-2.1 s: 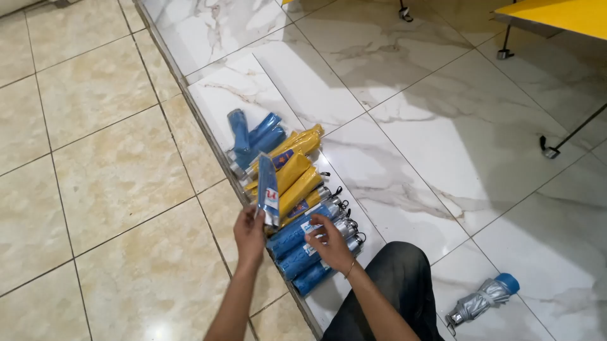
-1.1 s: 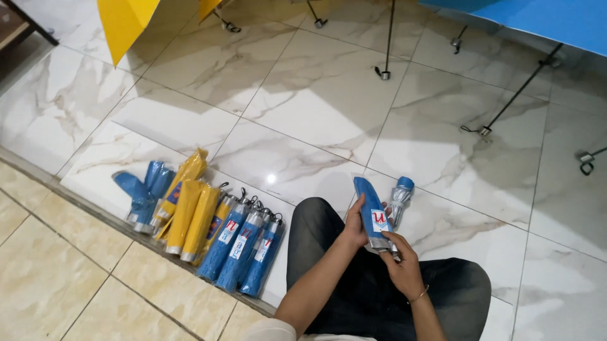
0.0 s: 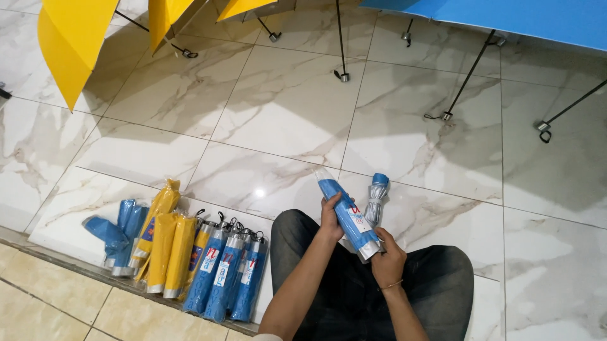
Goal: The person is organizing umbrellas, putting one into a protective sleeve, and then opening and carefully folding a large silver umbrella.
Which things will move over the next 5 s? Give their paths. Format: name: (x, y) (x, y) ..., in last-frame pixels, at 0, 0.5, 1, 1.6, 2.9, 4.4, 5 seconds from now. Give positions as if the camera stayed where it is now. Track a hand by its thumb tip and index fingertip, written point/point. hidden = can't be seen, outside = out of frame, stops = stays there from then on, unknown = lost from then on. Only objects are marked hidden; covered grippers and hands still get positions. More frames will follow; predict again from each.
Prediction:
blue fabric umbrella sleeve: (349, 219) (358, 218) (381, 218) (369, 194) (356, 173) (374, 195) (386, 217)
clear printed plastic wrapper: (344, 210) (327, 175) (311, 173) (319, 174) stops
folded silver and blue umbrella: (376, 201) (376, 201) (376, 201) (376, 201) (376, 201) (387, 260) (391, 292)
left hand: (341, 193)/(335, 195) (330, 170)/(325, 178) (314, 159)/(301, 173) (372, 215)/(364, 189) (349, 195)/(353, 186) (361, 203)/(364, 194) (370, 236)/(380, 222)
right hand: (373, 242)/(377, 229) (394, 247)/(386, 228) (414, 240)/(409, 224) (387, 213)/(383, 200) (363, 189)/(359, 187) (387, 237)/(380, 238) (387, 277)/(377, 259)

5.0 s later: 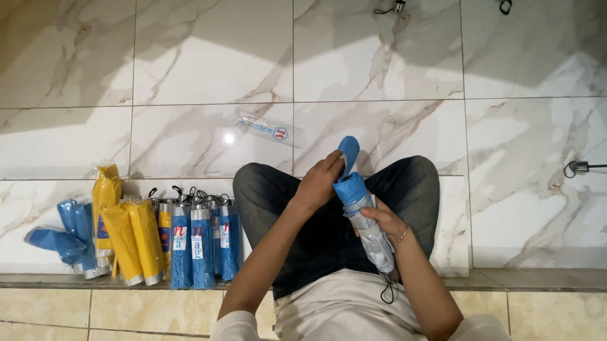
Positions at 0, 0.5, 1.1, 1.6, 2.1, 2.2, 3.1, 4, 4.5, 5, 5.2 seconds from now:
blue fabric umbrella sleeve: (348, 153) (336, 154) (333, 155) (322, 152) (338, 155) (340, 156) (345, 159) (336, 148) (338, 150) (338, 149) (335, 145)
folded silver and blue umbrella: (367, 224) (366, 221) (367, 229) (366, 232) (372, 233) (373, 233) (373, 235) (375, 233) (374, 232) (368, 231) (364, 226)
left hand: (335, 177)/(343, 160) (329, 185)/(342, 164) (337, 189)/(342, 170) (332, 188)/(342, 174) (333, 192)/(349, 178) (334, 191)/(349, 178) (337, 196)/(350, 179) (339, 190)/(347, 182) (329, 182)/(319, 173) (359, 181)/(347, 167) (355, 177)/(338, 165)
right hand: (360, 214)/(347, 198) (355, 205)/(346, 192) (353, 212)/(349, 180) (358, 199)/(355, 182) (357, 202)/(353, 178) (358, 201)/(353, 178) (359, 200)/(357, 178) (362, 200)/(361, 177) (362, 201)/(362, 181) (355, 199)/(371, 180) (349, 198)/(368, 179)

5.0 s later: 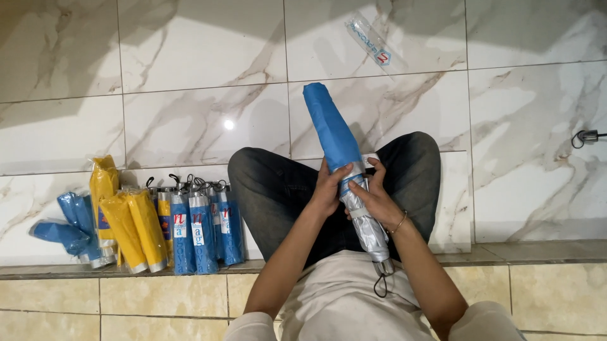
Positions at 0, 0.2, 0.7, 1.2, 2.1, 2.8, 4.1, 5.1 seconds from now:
blue fabric umbrella sleeve: (332, 130) (329, 126) (310, 113) (309, 111) (307, 120) (306, 112) (314, 107) (327, 120)
folded silver and blue umbrella: (364, 213) (360, 209) (349, 194) (350, 193) (350, 193) (349, 187) (349, 193) (355, 185)
left hand: (354, 162)/(342, 149) (350, 159)/(333, 146) (336, 150)/(335, 145) (334, 155)/(341, 148) (327, 151)/(346, 145) (336, 155)/(337, 146) (333, 159)/(351, 154) (348, 158)/(327, 139)
right hand: (350, 182)/(366, 160) (344, 181)/(364, 160) (351, 202)/(348, 184) (360, 191)/(341, 182) (361, 200)/(348, 185) (356, 207)/(358, 182) (366, 198)/(347, 184) (367, 194)/(354, 188)

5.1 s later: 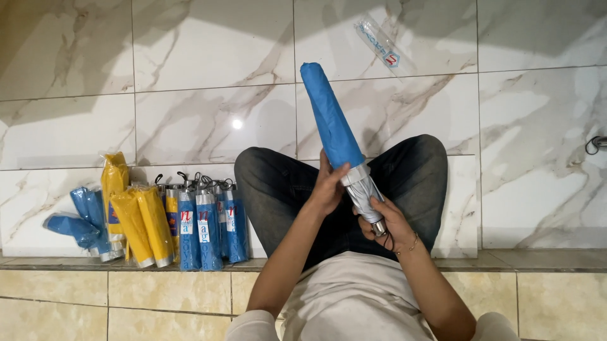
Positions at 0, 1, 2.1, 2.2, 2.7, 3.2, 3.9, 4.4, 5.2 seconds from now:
blue fabric umbrella sleeve: (333, 123) (326, 137) (323, 143) (325, 143) (336, 138) (313, 152) (312, 154) (321, 166) (317, 165)
folded silver and blue umbrella: (359, 188) (352, 188) (355, 180) (357, 183) (363, 184) (354, 193) (340, 204) (336, 227) hidden
left hand: (353, 161)/(332, 142) (359, 158)/(331, 144) (358, 165)/(331, 150) (360, 168)/(331, 152) (333, 178)/(314, 155) (335, 151)/(322, 147) (325, 150)/(313, 146) (340, 172)/(330, 156) (325, 167)/(330, 153)
right hand: (371, 197)/(359, 191) (360, 195)/(354, 187) (358, 194)/(370, 183) (363, 189)/(367, 184) (373, 188)/(371, 188) (352, 200)/(358, 192) (376, 191)/(348, 193) (352, 176)/(355, 170) (326, 205)/(340, 176)

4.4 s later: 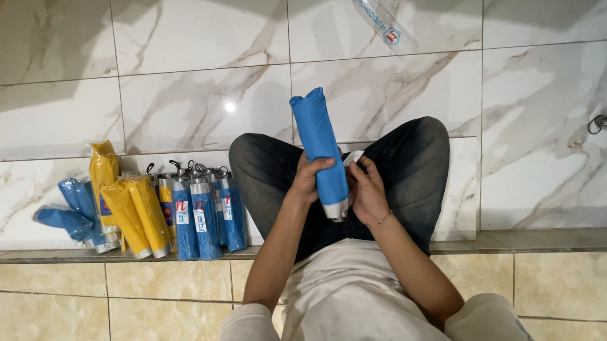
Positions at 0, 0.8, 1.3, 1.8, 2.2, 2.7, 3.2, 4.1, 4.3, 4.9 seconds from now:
folded silver and blue umbrella: (337, 214) hidden hidden hidden hidden hidden (348, 208) hidden hidden hidden
left hand: (341, 158)/(329, 140) (324, 153)/(329, 138) (321, 146)/(334, 143) (330, 156)/(333, 145) (334, 158)/(332, 143) (321, 151)/(325, 139) (319, 155)/(334, 142) (342, 164)/(339, 148) (345, 166)/(343, 149) (349, 160)/(344, 150)
right hand: (352, 162)/(355, 155) (326, 193)/(340, 162) (327, 189)/(341, 163) (342, 181)/(345, 166) (348, 182)/(352, 168) (344, 191)/(344, 187) (347, 179)/(357, 165) (338, 173)/(344, 158) (345, 170)/(347, 160) (342, 168)/(348, 159)

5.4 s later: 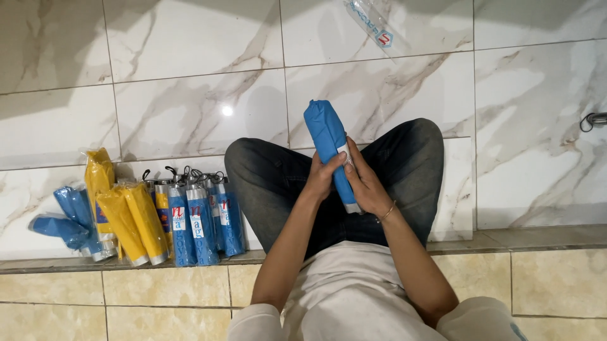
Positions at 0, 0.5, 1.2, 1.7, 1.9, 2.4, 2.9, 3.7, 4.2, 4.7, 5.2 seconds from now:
blue fabric umbrella sleeve: (332, 153) (334, 163) (340, 152) (373, 95) (398, 81) (421, 92) (423, 86) (392, 99) (325, 162) (322, 192) (366, 185)
clear printed plastic wrapper: (373, 26) (373, 26) (373, 26) (373, 26) (373, 26) (367, 22) (360, 26) (347, 94) (322, 120) (305, 99) (298, 90)
folded silver and blue umbrella: hidden hidden hidden hidden (396, 132) (401, 138) (402, 130) (390, 157) (362, 206) hidden hidden
left hand: (350, 156)/(342, 142) (344, 159)/(338, 136) (357, 153)/(345, 134) (396, 93)/(374, 74) (416, 51)/(397, 43) (413, 24)/(370, 23) (391, 42)/(363, 26) (356, 123)/(337, 109) (308, 151)/(314, 146) (304, 126)/(309, 112) (302, 113)/(310, 109)
right hand: (347, 163)/(348, 138) (348, 171)/(359, 142) (350, 164)/(354, 149) (387, 104)/(385, 91) (414, 89)/(403, 85) (430, 103)/(406, 105) (427, 100)/(405, 102) (405, 100)/(376, 105) (348, 159)/(338, 147) (342, 192)/(329, 172) (384, 207)/(382, 182)

